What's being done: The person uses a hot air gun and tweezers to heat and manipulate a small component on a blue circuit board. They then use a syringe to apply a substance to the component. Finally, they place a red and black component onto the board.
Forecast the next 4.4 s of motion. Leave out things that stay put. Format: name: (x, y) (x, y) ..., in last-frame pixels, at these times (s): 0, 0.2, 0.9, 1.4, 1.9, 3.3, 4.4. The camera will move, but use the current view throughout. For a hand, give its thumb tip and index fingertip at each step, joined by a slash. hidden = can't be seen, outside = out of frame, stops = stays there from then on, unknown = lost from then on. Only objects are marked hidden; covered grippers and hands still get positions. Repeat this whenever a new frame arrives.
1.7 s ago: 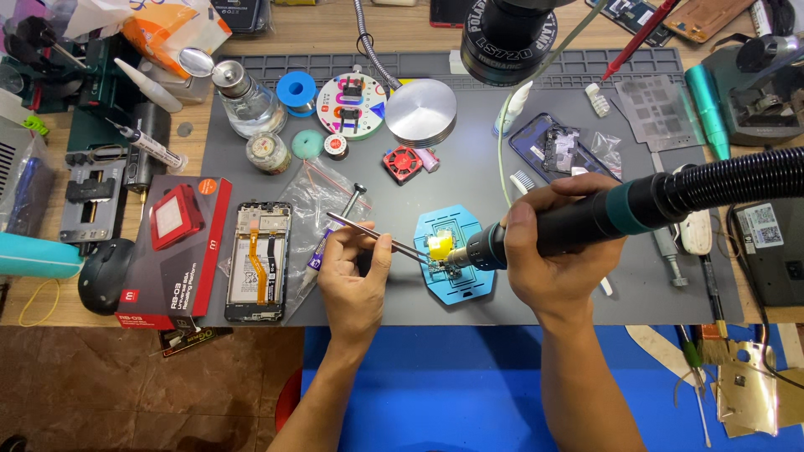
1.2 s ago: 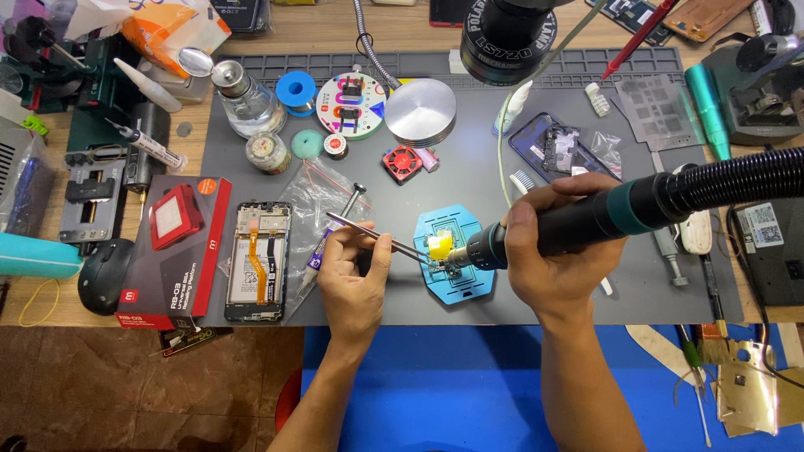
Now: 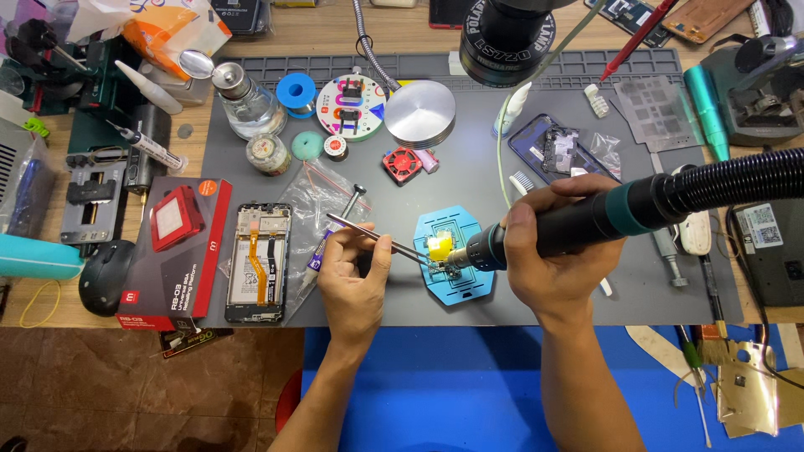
black and teal hot air gun: (578, 222) (579, 222) (567, 228) (619, 236) outside outside outside
metal tweezers: (379, 239) (380, 239) (366, 239) (371, 243) (359, 237) (447, 298) (480, 384)
blue holder with circuit board: (454, 256) (454, 256) (454, 256) (454, 256) (454, 256) (454, 256) (440, 245)
left hand: (387, 239)/(373, 227) (387, 239)/(373, 227) (373, 239)/(360, 228) (360, 240)/(347, 229) (341, 239)/(329, 230) (438, 317)/(432, 318) (457, 295)/(412, 210)
right hand: (517, 199)/(559, 182) (519, 200)/(560, 184) (507, 204)/(548, 189) (520, 208)/(559, 195) outside (479, 333)/(436, 323) (481, 384)/(484, 378)

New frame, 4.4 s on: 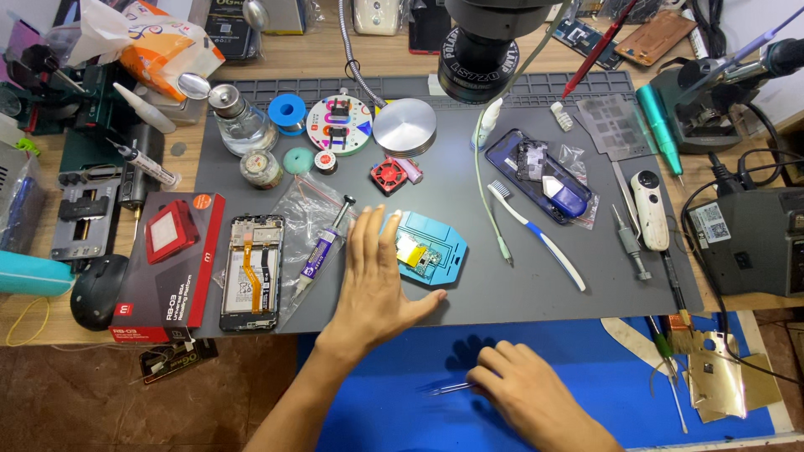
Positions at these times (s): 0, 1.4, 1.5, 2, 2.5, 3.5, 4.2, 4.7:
metal tweezers: (470, 384) (455, 393) stops
blue holder with circuit board: (427, 249) (416, 253) stops
small red and black fan: (391, 175) (427, 191) (444, 211) (438, 244) stops
left hand: (444, 296)/(400, 216) (418, 285)/(386, 223) (418, 283)/(384, 224) (417, 282)/(385, 223) (417, 282)/(399, 233) (419, 280)/(402, 241) (397, 256)/(397, 228) (393, 247)/(397, 228)
right hand: (471, 384)/(473, 378) (407, 213)/(437, 176) (423, 235)/(450, 197) (419, 267)/(450, 220) (422, 263)/(452, 216) (441, 237)/(454, 216) (477, 230)/(458, 226) (472, 227)/(459, 232)

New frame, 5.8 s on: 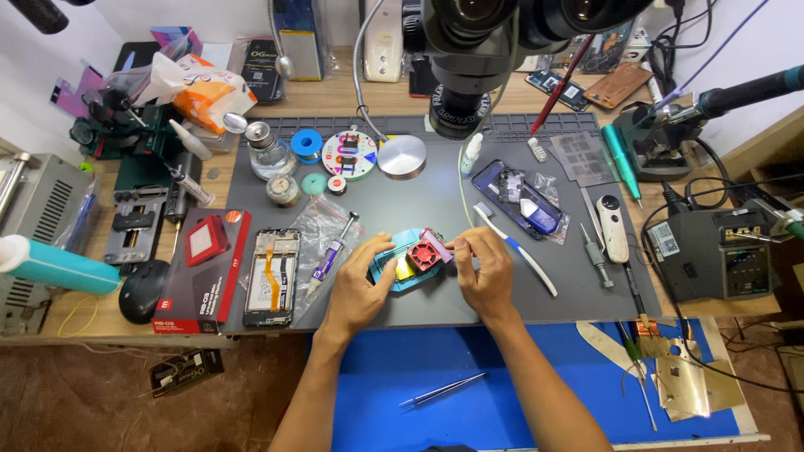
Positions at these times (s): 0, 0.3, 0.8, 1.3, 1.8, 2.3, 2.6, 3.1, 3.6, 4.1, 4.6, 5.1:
right hand: (461, 237)/(449, 250) (455, 238)/(447, 255) (457, 239)/(449, 258) (459, 239)/(449, 256) (462, 237)/(452, 251) (459, 236)/(452, 250) (456, 242)/(451, 250) (454, 244)/(450, 247) (451, 246)/(448, 243) (446, 248)/(446, 244) (446, 247)/(445, 243) (455, 244)/(447, 240)

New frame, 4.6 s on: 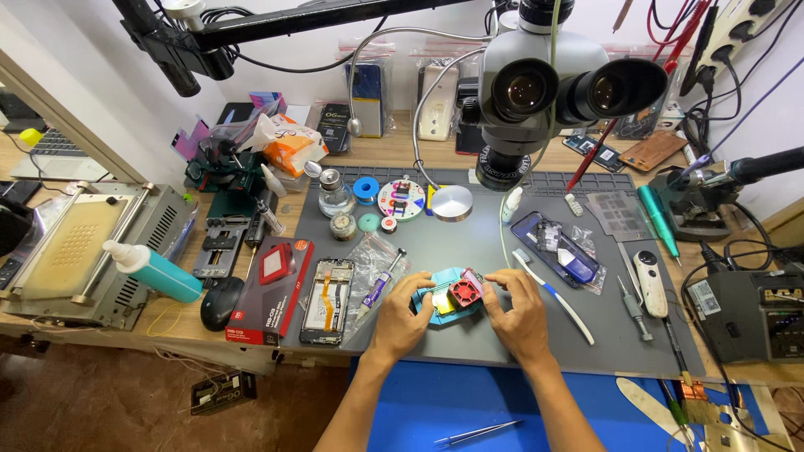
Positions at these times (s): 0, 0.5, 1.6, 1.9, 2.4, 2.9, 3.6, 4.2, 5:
left hand: (429, 297)/(435, 287) (431, 297)/(437, 286) (427, 295)/(435, 286) (427, 295)/(435, 287) (443, 308)/(441, 287) (448, 314)/(442, 293) stops
right hand: (486, 284)/(486, 280) (495, 282)/(488, 278) (493, 282)/(485, 277) (493, 282)/(484, 276) (491, 282)/(484, 276) (485, 284)/(484, 277) (481, 285)/(483, 276) (468, 295)/(478, 274) (460, 303)/(475, 274)

